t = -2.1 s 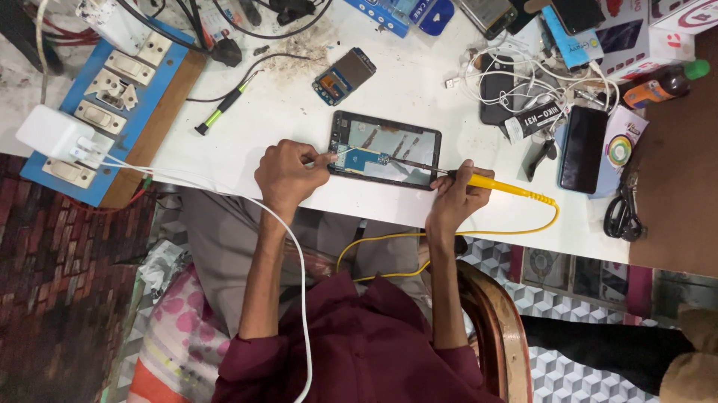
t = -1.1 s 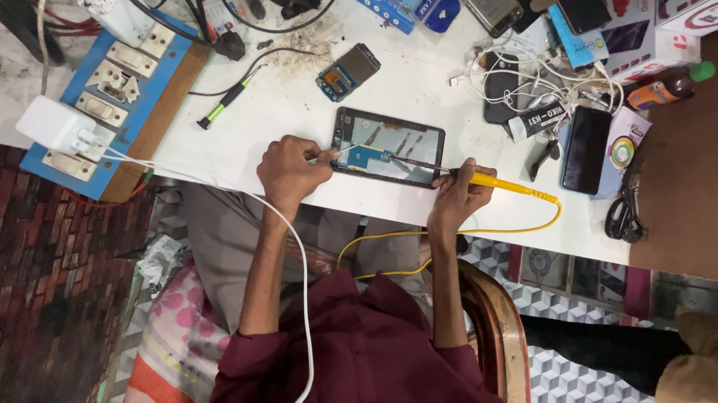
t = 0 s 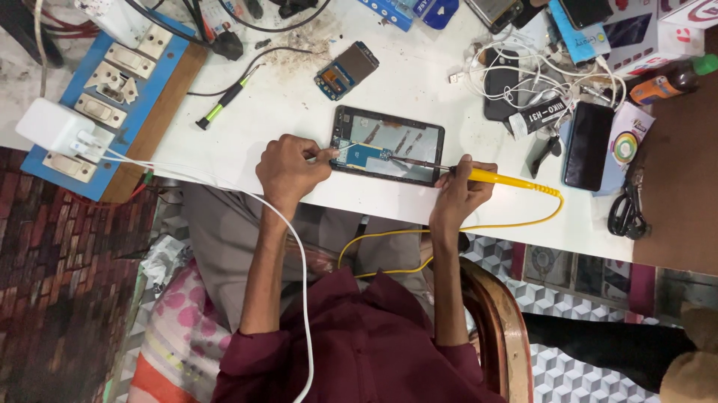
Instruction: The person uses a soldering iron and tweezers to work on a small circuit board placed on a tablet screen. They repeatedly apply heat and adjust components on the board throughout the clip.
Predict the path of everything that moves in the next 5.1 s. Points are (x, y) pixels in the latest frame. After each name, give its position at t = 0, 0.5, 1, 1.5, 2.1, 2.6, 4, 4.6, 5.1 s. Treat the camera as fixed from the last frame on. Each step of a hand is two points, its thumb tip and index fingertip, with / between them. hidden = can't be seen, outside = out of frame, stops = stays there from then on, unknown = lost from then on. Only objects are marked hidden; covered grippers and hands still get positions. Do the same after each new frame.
yellow soldering iron: (479, 175) (477, 172) (483, 174) (476, 171) (479, 173) (475, 173) (473, 179) (433, 146) (439, 142)
metal tweezers: (331, 152) (330, 151) (327, 150) (330, 147) (329, 146) (329, 146) (339, 149) (321, 151) (297, 121)
left hand: (335, 154)/(323, 158) (333, 151)/(322, 157) (330, 150)/(319, 161) (332, 148)/(321, 159) (332, 147)/(321, 156) (332, 148)/(323, 156) (335, 151)/(331, 156) (329, 151)/(322, 158) (289, 153)/(289, 131)
right hand: (468, 156)/(466, 168) (469, 153)/(466, 165) (482, 155)/(472, 165) (466, 155)/(464, 164) (470, 156)/(466, 163) (465, 155)/(461, 163) (457, 161)/(462, 170) (417, 127)/(421, 144) (421, 124)/(430, 146)

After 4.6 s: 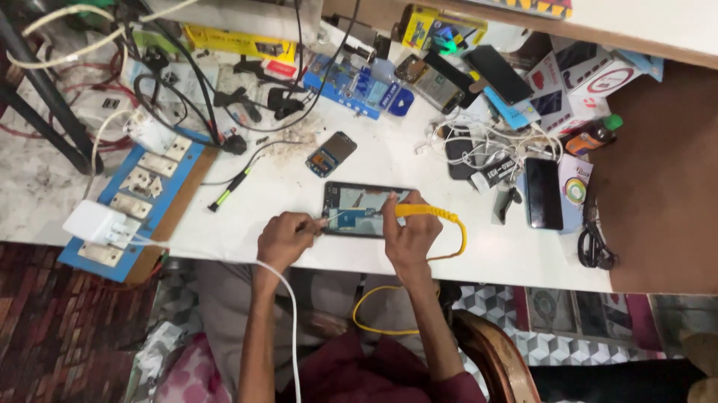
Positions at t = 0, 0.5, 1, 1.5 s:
yellow soldering iron: (406, 209) (410, 206) (408, 202) (410, 177)
metal tweezers: (314, 224) (292, 200) (313, 209) (314, 224)
left hand: (322, 224)/(316, 231) (286, 227)/(285, 209) (313, 206)/(311, 178) (410, 187)/(415, 178)
right hand: (391, 195)/(396, 209) (393, 193)/(403, 210) (391, 194)/(400, 205) (387, 204)/(400, 181)

